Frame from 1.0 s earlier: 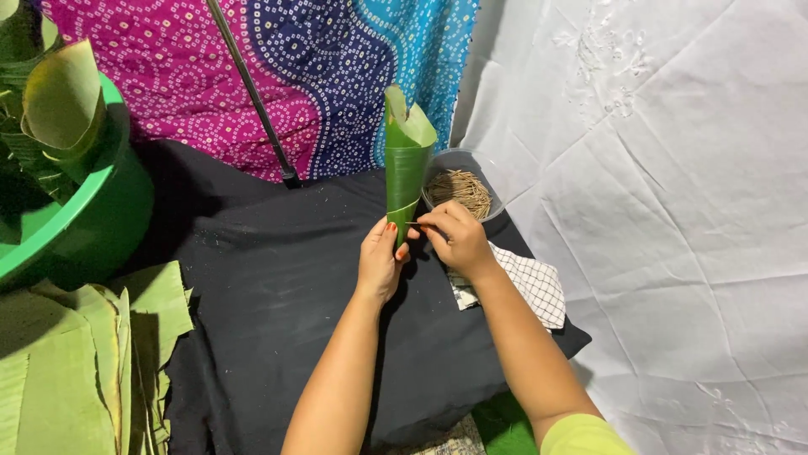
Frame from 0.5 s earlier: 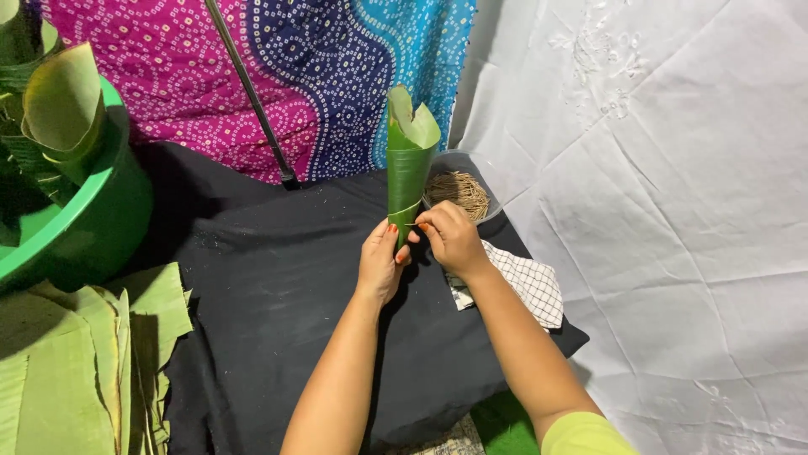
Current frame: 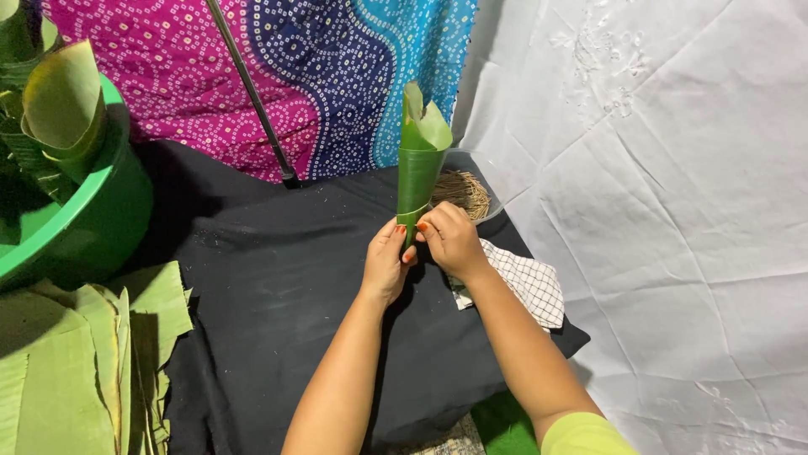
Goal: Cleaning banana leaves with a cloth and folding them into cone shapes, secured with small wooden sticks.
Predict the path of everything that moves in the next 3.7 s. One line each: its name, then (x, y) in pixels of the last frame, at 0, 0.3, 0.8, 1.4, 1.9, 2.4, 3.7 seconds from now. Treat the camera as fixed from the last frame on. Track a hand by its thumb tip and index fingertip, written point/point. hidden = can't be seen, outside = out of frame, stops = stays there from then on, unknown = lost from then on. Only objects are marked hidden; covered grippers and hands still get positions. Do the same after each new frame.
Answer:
rolled banana leaf cone: (419, 164) (411, 163) (464, 188) (436, 189) (240, 142) outside outside
small wooden stick: (412, 226) (414, 225) (434, 256) (406, 249) (229, 228) hidden hidden
left hand: (402, 227)/(409, 208) (407, 231)/(410, 207) (450, 260)/(443, 246) (419, 264)/(412, 252) (225, 245)/(224, 200) outside outside
right hand: (417, 221)/(420, 231) (416, 227)/(425, 220) (437, 226)/(445, 191) (443, 186)/(435, 173) (257, 88)/(247, 91) outside outside

